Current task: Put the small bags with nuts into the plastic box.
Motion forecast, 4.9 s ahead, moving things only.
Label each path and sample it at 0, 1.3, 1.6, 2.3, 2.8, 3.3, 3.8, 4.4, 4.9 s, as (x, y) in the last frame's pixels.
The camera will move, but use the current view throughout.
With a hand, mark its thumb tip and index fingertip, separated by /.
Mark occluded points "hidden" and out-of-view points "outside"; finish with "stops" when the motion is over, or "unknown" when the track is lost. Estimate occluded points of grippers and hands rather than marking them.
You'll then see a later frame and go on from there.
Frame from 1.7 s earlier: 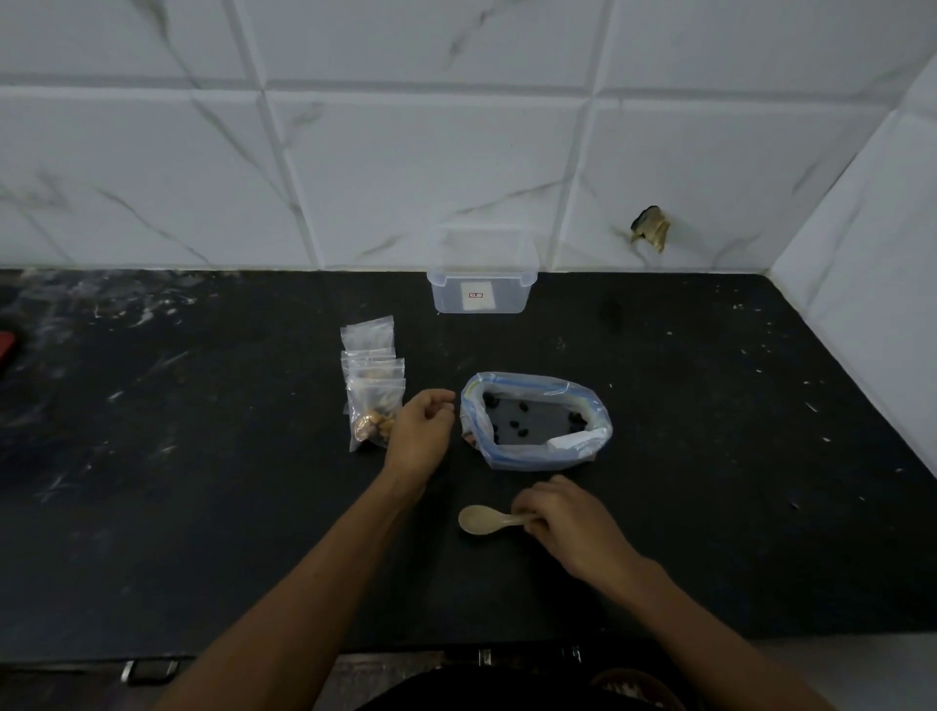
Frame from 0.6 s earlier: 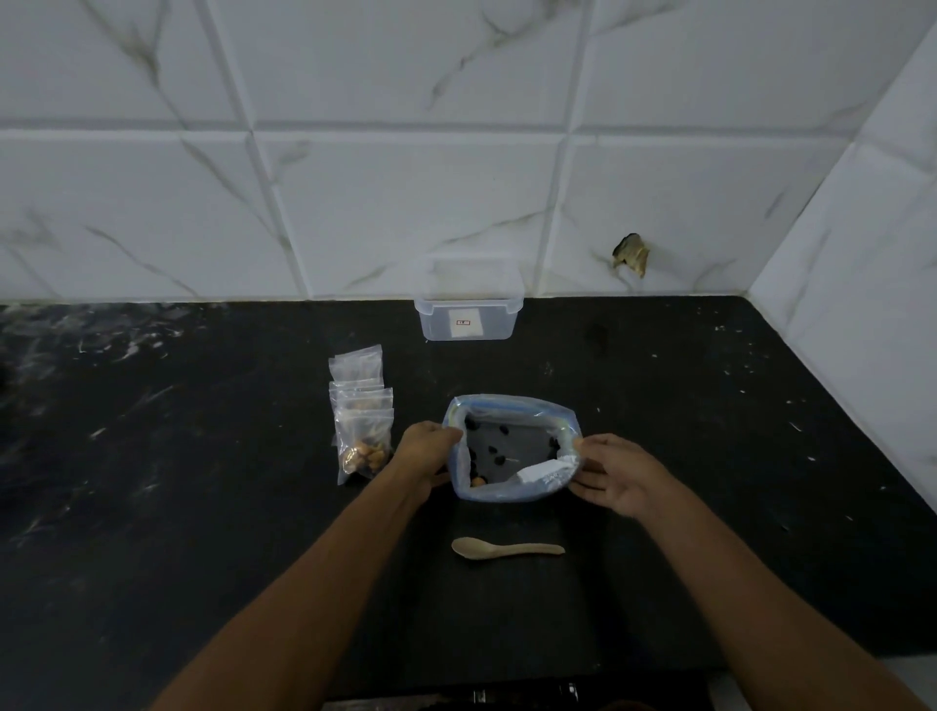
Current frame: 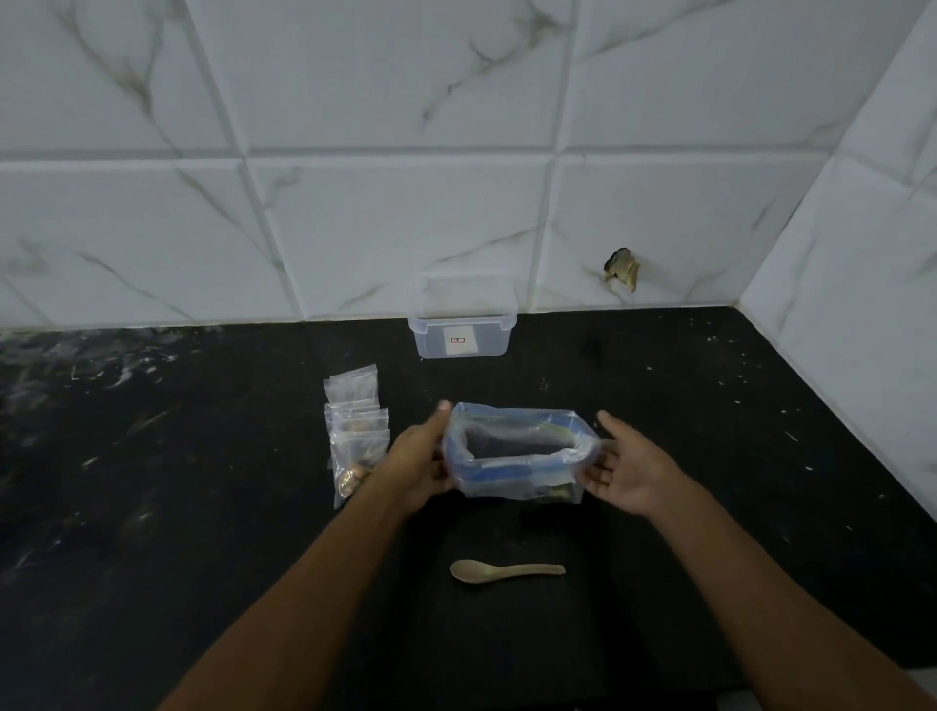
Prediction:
large clear zip bag with blue seal: (521, 454) (519, 460) (522, 453) (521, 453) (514, 431) (520, 431) stops
left hand: (452, 410)/(461, 433) (452, 450)/(442, 440) (444, 432)/(437, 436) (454, 451)/(451, 436) (449, 418)/(444, 411) (434, 410)/(429, 408) (429, 398)/(427, 398) (434, 369)/(435, 377) (438, 369)/(442, 373)
right hand: (586, 422)/(576, 438) (574, 442)/(568, 431) (595, 448)/(597, 436) (600, 441)/(601, 436) (579, 429)/(575, 412) (614, 418)/(618, 420) (619, 408)/(624, 406) (608, 399)/(609, 398) (605, 415)/(599, 415)

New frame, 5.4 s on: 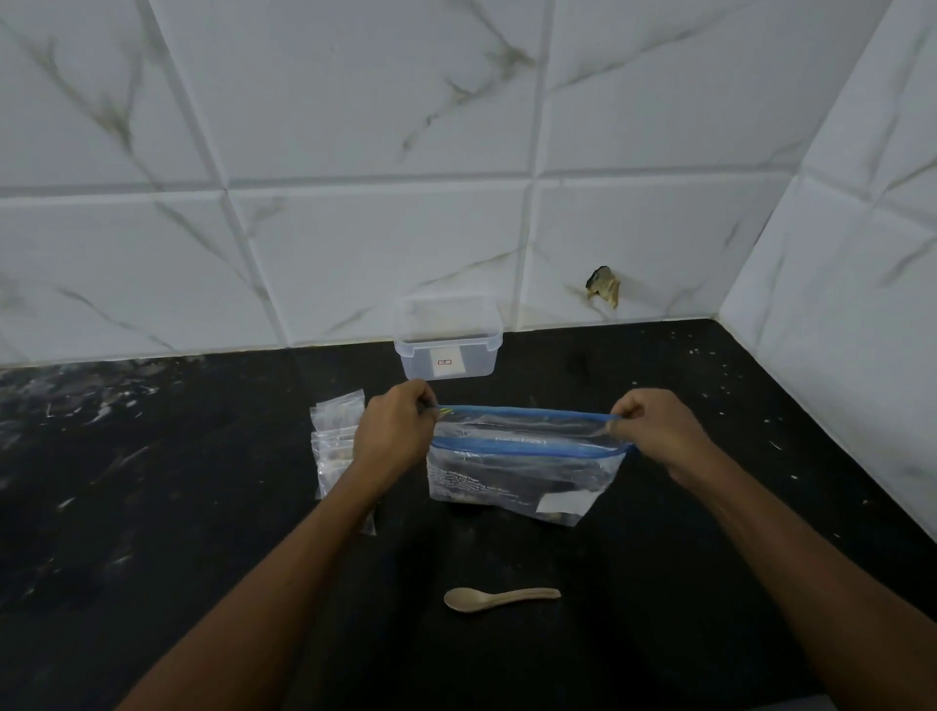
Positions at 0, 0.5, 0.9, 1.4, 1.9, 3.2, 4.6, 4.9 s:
large clear zip bag with blue seal: (521, 460) (519, 453) (524, 457) (521, 449) (526, 453) (535, 444) (505, 454) (498, 459)
left hand: (433, 406)/(434, 404) (425, 400)/(429, 399) (434, 407)/(436, 407) (443, 410)/(446, 407) (415, 446)/(430, 424) (433, 441)/(432, 417) (601, 379)/(600, 374) (613, 397)/(612, 383)
right hand: (607, 429)/(607, 422) (608, 410)/(611, 400) (630, 416)/(633, 410) (590, 400)/(584, 370) (464, 413)/(469, 402) (490, 352)/(501, 349) (590, 411)/(592, 391) (566, 444)/(560, 439)

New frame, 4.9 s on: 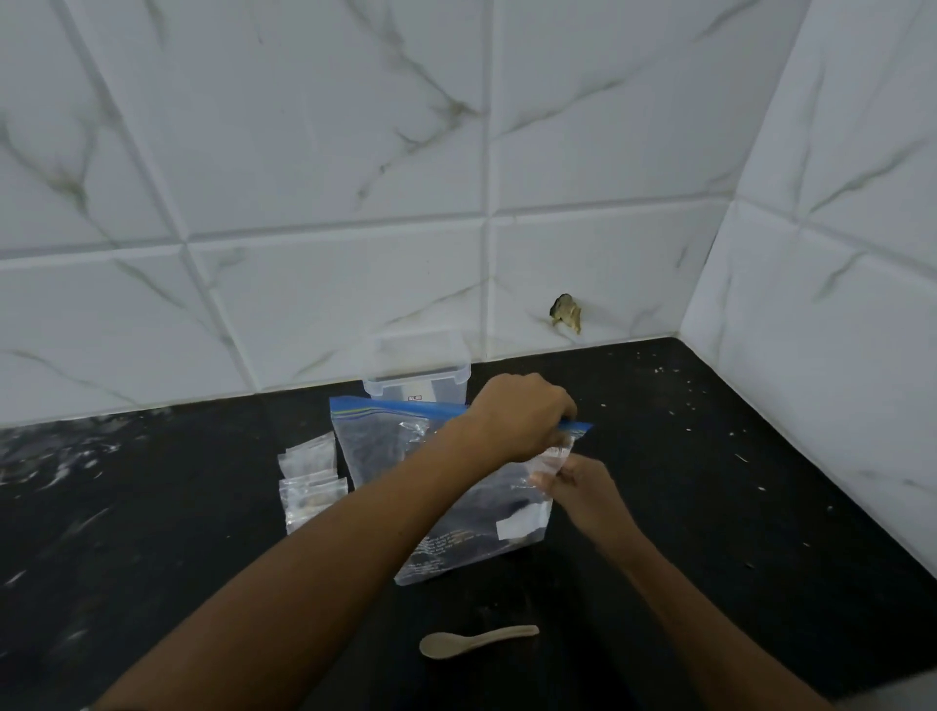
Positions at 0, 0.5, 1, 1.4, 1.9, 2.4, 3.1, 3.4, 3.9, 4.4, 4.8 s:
large clear zip bag with blue seal: (466, 495) (475, 483) (472, 487) (489, 482) (487, 472) (479, 509) (484, 523) (482, 527) (547, 466) (572, 472) (563, 478)
left hand: (571, 425)/(570, 411) (578, 368)/(565, 369) (578, 379)/(559, 377) (409, 402)/(406, 400) (391, 427)/(398, 426) (374, 447)/(370, 433) (404, 510)/(398, 485) (408, 549)/(405, 508) (469, 478)/(475, 466) (490, 477)/(494, 461) (363, 427)/(370, 405)
right hand: (533, 474)/(528, 469) (537, 524)/(535, 512) (531, 465)/(541, 429) (586, 409)/(572, 406) (576, 405)/(568, 400) (561, 443)/(573, 403) (564, 510)/(565, 462) (556, 530)/(549, 494) (628, 460)/(620, 451) (645, 481)/(647, 461) (567, 316)/(569, 303)

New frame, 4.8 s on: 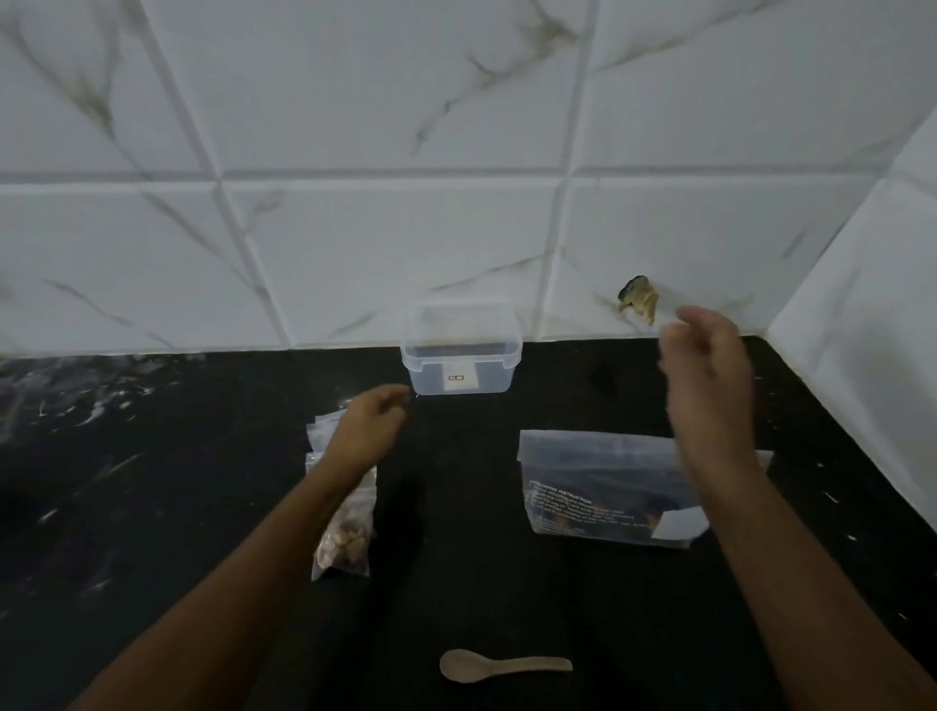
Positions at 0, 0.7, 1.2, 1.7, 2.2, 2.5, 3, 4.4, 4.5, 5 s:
large clear zip bag with blue seal: (615, 488) (615, 488) (615, 488) (615, 488) (615, 488) (615, 488) (635, 513) (504, 364) (469, 370) (451, 400)
clear plastic box: (461, 353) (456, 346) (435, 390) (449, 460) stops
left hand: (399, 412)/(407, 386) (402, 319)/(408, 335) (358, 354)/(386, 376) (362, 426)/(385, 445) (416, 438)/(402, 407) (543, 519)/(538, 449) (541, 482)/(535, 468) (382, 330)/(397, 337) (353, 341)/(366, 346) (362, 382)/(370, 388)
right hand: (668, 323)/(672, 304) (503, 290)/(502, 326) (492, 323)/(481, 357) (501, 385)/(504, 418) (560, 365)/(571, 370) (749, 458)/(698, 419) (762, 497)/(729, 476) (621, 339)/(625, 325) (581, 342)/(580, 334) (541, 393)/(538, 376)

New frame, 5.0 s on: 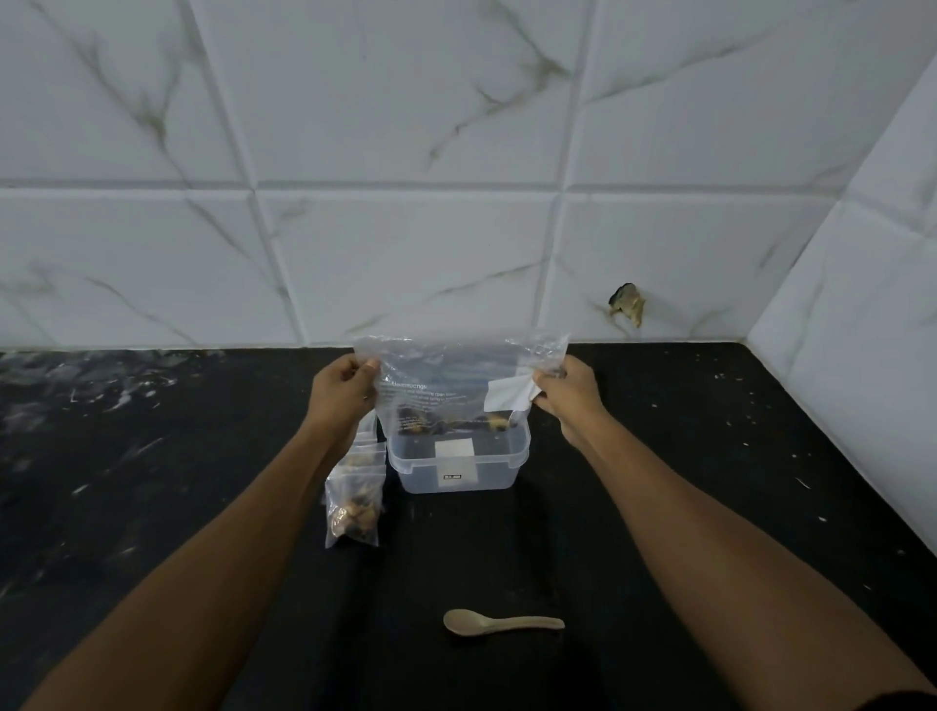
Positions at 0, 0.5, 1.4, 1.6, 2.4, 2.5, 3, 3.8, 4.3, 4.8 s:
large clear zip bag with blue seal: (457, 384) (462, 383) (455, 388) (454, 386) (453, 394) (454, 397) (451, 396) (421, 389) stops
small bag of nuts: (354, 507) (354, 507) (354, 507) (354, 507) (354, 507) (354, 507) (354, 507) (353, 499) (358, 496) (489, 396)
left hand: (377, 365)/(385, 370) (411, 385)/(416, 370) (391, 384)/(396, 382) (407, 391)/(401, 359) (425, 406)/(421, 395) (425, 407)/(421, 397) (423, 397)/(408, 383) (346, 514)/(350, 519) (340, 508)/(356, 483) (470, 383)/(492, 397)
right hand: (537, 380)/(535, 365) (513, 393)/(516, 375) (515, 387)/(507, 377) (523, 378)/(548, 332) (497, 413)/(492, 370) (501, 420)/(497, 392) (504, 411)/(505, 377) (364, 519)/(368, 519) (342, 505)/(351, 493) (491, 399)/(490, 398)

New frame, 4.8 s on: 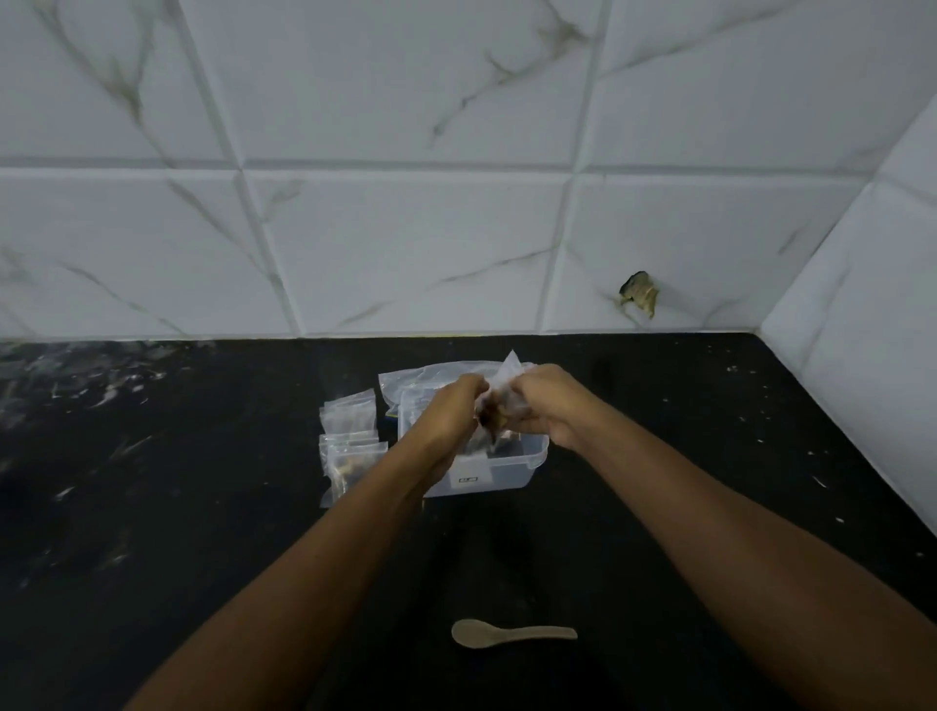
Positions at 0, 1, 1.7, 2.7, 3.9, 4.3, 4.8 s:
small bag of nuts: (499, 396) (489, 442) stops
small bag of nuts: (354, 466) (354, 466) (352, 477) (464, 385) (459, 439) stops
small bag of nuts: (348, 440) (348, 440) (348, 440) (348, 440) (348, 440) (348, 440) (325, 469)
left hand: (480, 383)/(502, 398) (465, 398)/(479, 408) (327, 484)/(350, 482) (440, 379)/(481, 394) (424, 392)/(446, 408) (301, 457)/(320, 452) (320, 474)/(341, 477)
right hand: (501, 400)/(499, 397) (516, 402)/(510, 386) (358, 501)/(361, 490) (472, 389)/(464, 394) (473, 384)/(470, 382) (349, 480)/(331, 481) (346, 473)/(362, 462)

